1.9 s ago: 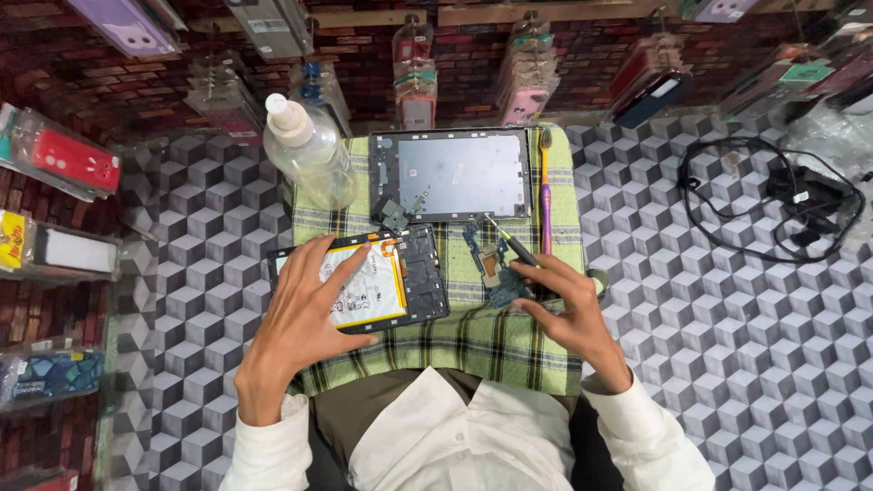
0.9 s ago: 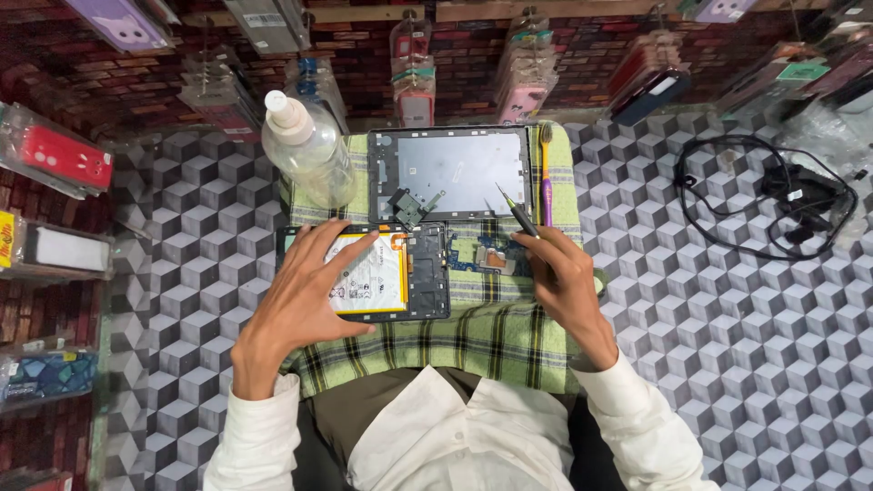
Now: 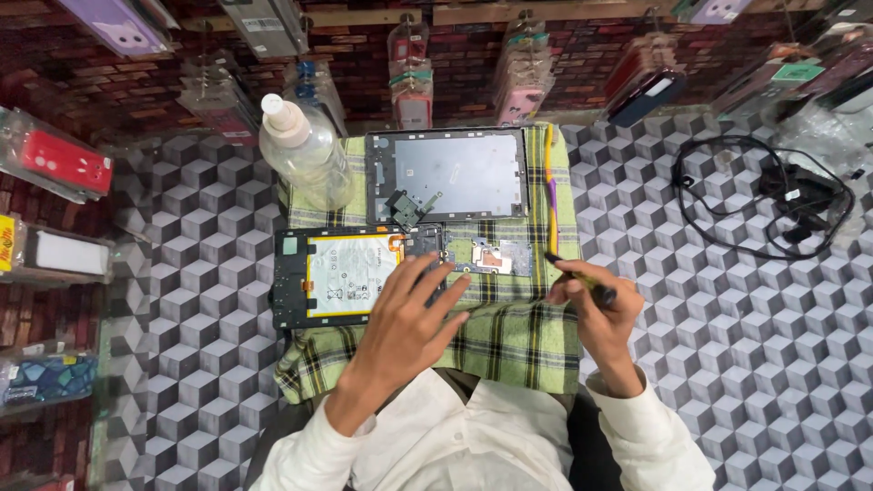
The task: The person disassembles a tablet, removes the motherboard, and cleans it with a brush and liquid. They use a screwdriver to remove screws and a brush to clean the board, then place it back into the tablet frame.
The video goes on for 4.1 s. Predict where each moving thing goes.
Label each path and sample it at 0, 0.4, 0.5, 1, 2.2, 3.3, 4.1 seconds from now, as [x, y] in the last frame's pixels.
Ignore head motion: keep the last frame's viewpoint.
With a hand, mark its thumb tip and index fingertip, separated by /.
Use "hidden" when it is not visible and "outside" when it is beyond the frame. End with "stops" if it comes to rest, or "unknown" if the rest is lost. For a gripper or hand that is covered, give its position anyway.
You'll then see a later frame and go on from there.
black and green screwdriver: [578, 277] [569, 259] [559, 258] [537, 307] [246, 204] [352, 141] [391, 162]
clear plastic bottle: [308, 162] [308, 162] [308, 162] [308, 162] [308, 162] [376, 152] [413, 164]
white spray cap with tube: [281, 117] [281, 117] [281, 117] [281, 117] [281, 117] [431, 93] [469, 107]
left hand: [464, 320]/[464, 279] [502, 334]/[491, 275] [503, 333]/[494, 274] [509, 344]/[513, 306] [333, 218]/[257, 192] [407, 171]/[360, 114] [438, 191]/[411, 124]
right hand: [571, 279]/[561, 262] [572, 260]/[571, 255] [565, 260]/[565, 256] [539, 307]/[543, 305] [436, 251]/[433, 184] [392, 108]/[420, 82] [416, 88]/[455, 109]

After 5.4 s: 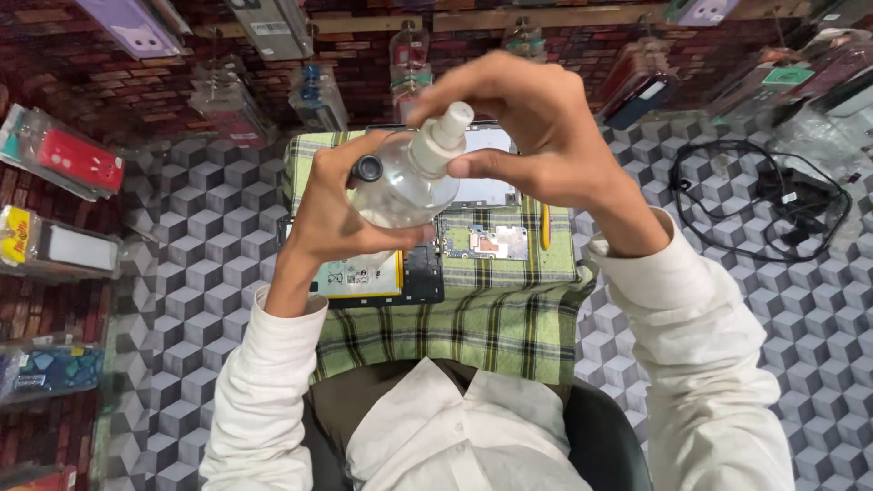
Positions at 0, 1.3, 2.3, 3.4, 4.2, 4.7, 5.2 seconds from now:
black and green screwdriver: [366, 169] [362, 161] [373, 172] [333, 163] [322, 162] stops
clear plastic bottle: [404, 184] [401, 172] [403, 178] [374, 168] [367, 164] stops
white spray cap with tube: [441, 138] [434, 122] [438, 137] [702, 113] [653, 204] [645, 224] [623, 236]
left hand: [431, 235]/[419, 141] [431, 217]/[410, 128] [435, 219]/[411, 134] [410, 204]/[375, 122] [408, 198]/[364, 118] stops
right hand: [448, 174]/[434, 108] [445, 165]/[440, 82] [433, 175]/[423, 109] [698, 128]/[742, 86] [641, 225]/[689, 193] [634, 246]/[682, 218] [620, 246]/[648, 222]

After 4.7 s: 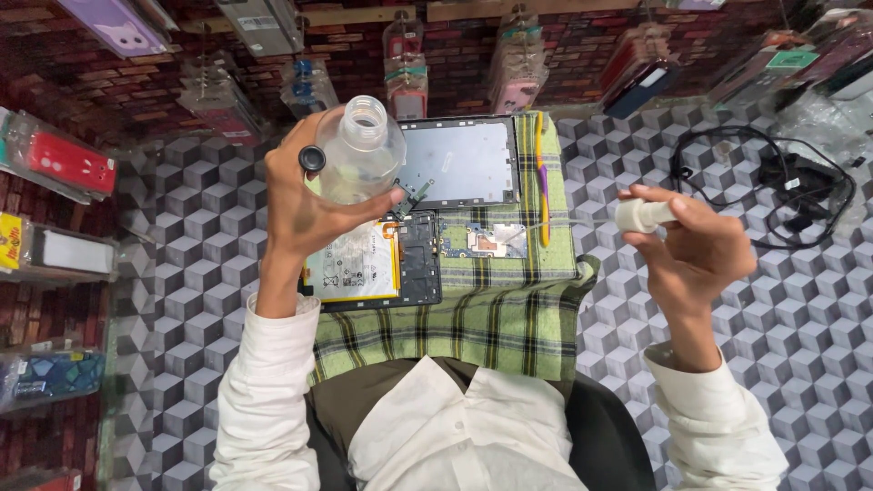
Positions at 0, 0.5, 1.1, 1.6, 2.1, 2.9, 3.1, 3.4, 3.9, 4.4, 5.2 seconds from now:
black and green screwdriver: [311, 160] [309, 160] [307, 161] [303, 161] [301, 162] [296, 163] [297, 162] [294, 162] [292, 165] [289, 165] [296, 162]
clear plastic bottle: [359, 158] [358, 159] [356, 159] [352, 159] [350, 161] [344, 162] [345, 161] [344, 160] [342, 163] [339, 162] [346, 161]
white spray cap with tube: [641, 214] [619, 227] [619, 228] [631, 220] [623, 233] [580, 211] [576, 220] [569, 237] [548, 218] [540, 221] [630, 233]
left hand: [402, 192]/[354, 112] [401, 194]/[355, 113] [398, 193]/[351, 113] [396, 194]/[350, 114] [395, 195]/[350, 116] [388, 196]/[342, 116] [388, 196]/[342, 116] [387, 195]/[340, 116] [384, 198]/[338, 118] [382, 196]/[337, 117] [389, 197]/[344, 117]
right hand: [630, 237]/[678, 207] [616, 237]/[644, 212] [610, 235]/[644, 213] [623, 231]/[654, 212] [628, 228]/[649, 224] [571, 225]/[601, 198] [570, 225]/[594, 206] [574, 234]/[584, 228] [541, 228]/[567, 206] [541, 220]/[551, 212] [625, 238]/[657, 230]

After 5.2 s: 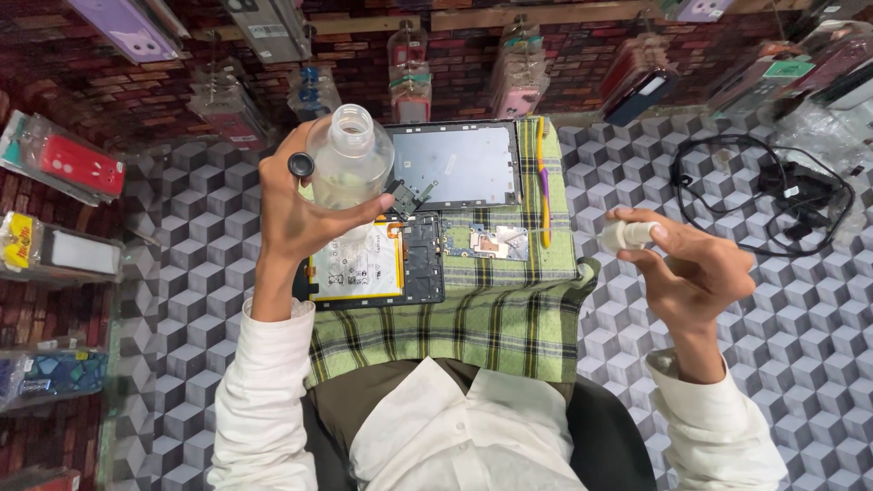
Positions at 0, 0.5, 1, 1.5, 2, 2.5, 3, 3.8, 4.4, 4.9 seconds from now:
black and green screwdriver: [300, 165] [304, 170] [311, 171] [354, 171] [377, 171] [371, 186] [389, 177] [393, 182] [400, 180] [407, 188]
clear plastic bottle: [349, 164] [351, 167] [350, 166] [386, 166] [395, 168] [400, 195] [407, 176] [411, 176] [415, 172] [419, 177]
white spray cap with tube: [628, 235] [716, 120] outside [441, 107] [440, 133] [444, 178] [463, 152] [466, 149] [472, 145] [474, 159]
left hand: [391, 199]/[347, 121] [393, 201]/[349, 123] [393, 199]/[349, 123] [418, 200]/[389, 119] [422, 199]/[399, 121] [421, 237]/[420, 154] [420, 214]/[419, 129] [429, 208]/[422, 133] [433, 202]/[423, 127] [427, 213]/[428, 137]
right hand: [622, 239]/[654, 231] [687, 129]/[751, 117] [679, 33]/[770, 3] [448, 132]/[468, 84] [430, 161]/[427, 119] [460, 184]/[450, 179] [452, 176]/[456, 130] [461, 166]/[466, 131] [450, 169]/[460, 133] [465, 165]/[485, 146]

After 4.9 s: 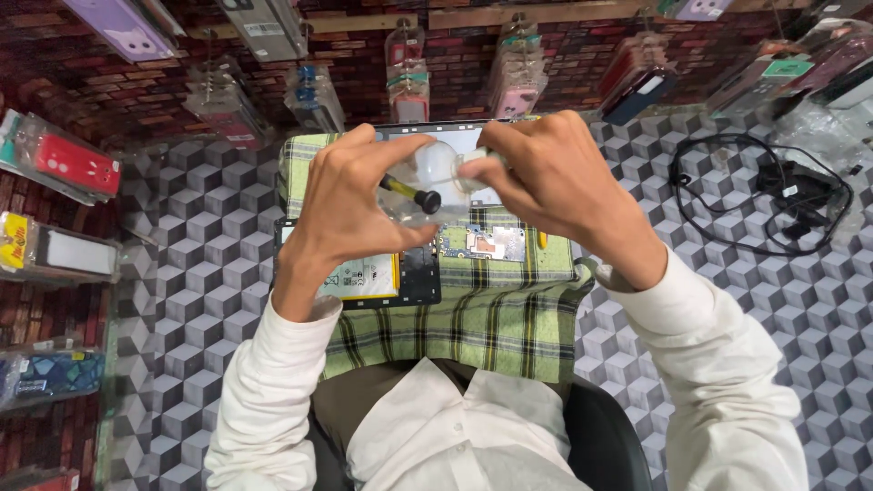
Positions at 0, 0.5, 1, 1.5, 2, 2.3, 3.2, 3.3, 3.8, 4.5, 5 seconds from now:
black and green screwdriver: [409, 192] [400, 174] [401, 172] [359, 179] [282, 151] [284, 152] [284, 195] [274, 194] [380, 251] [488, 180] [470, 182]
clear plastic bottle: [421, 181] [418, 174] [413, 177] [375, 144] [308, 130] [306, 132] [304, 158] stops
white spray cap with tube: [477, 164] [476, 154] [470, 158] [423, 104] [303, 60] [282, 62] [277, 116] stops
left hand: [430, 217]/[431, 141] [431, 211]/[428, 126] [428, 217]/[431, 132] [415, 178]/[376, 98] [347, 142]/[296, 77] [344, 143]/[294, 86] [337, 200]/[226, 86] [331, 203]/[207, 87] [349, 220]/[342, 160] [427, 236]/[440, 168] [425, 248]/[424, 193]
right hand: [468, 169]/[487, 150] [463, 165]/[468, 123] [464, 197]/[467, 145] [429, 154]/[441, 77] [511, 149]/[523, 136] [523, 165]/[535, 157] [516, 176]/[526, 169] [512, 177]/[523, 169] [467, 273]/[440, 233] [518, 191]/[518, 183] [512, 191]/[510, 180]

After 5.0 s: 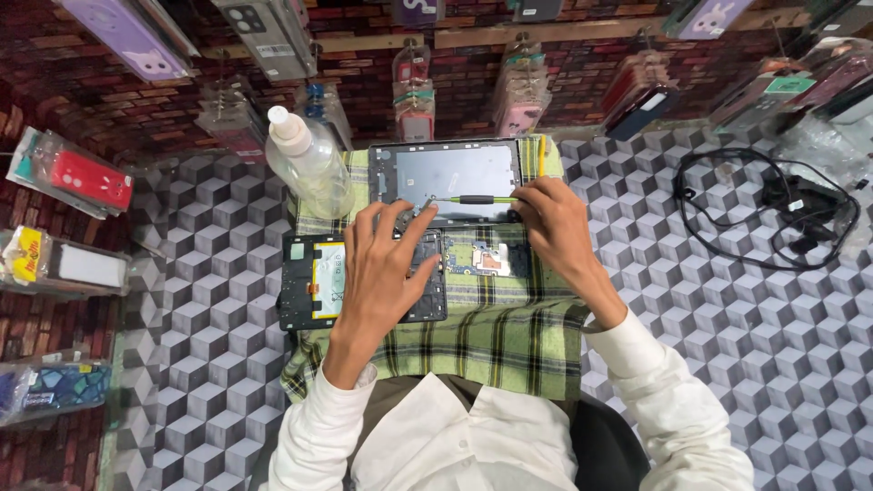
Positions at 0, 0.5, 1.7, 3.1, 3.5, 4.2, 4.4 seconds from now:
black and green screwdriver: [480, 199] [483, 208] [474, 224] stops
blue tablet motherboard: [487, 258] [487, 258] [504, 261] [515, 252] [512, 250] [494, 249] [483, 246]
yellow and purple toothbrush: [542, 158] [542, 158] [550, 197] [579, 215] [575, 236] [560, 232] [568, 221]
left hand: [433, 261]/[432, 207] [428, 260]/[423, 212] [500, 280]/[500, 250] [510, 263]/[515, 231] [486, 226]/[514, 220] [460, 234]/[519, 202] [446, 228]/[506, 196]
right hand: [518, 205]/[516, 194] [521, 205]/[520, 194] [548, 202]/[556, 183] [566, 239]/[560, 223] [547, 250]/[550, 244] [535, 249]/[555, 223] [562, 239]/[559, 226]

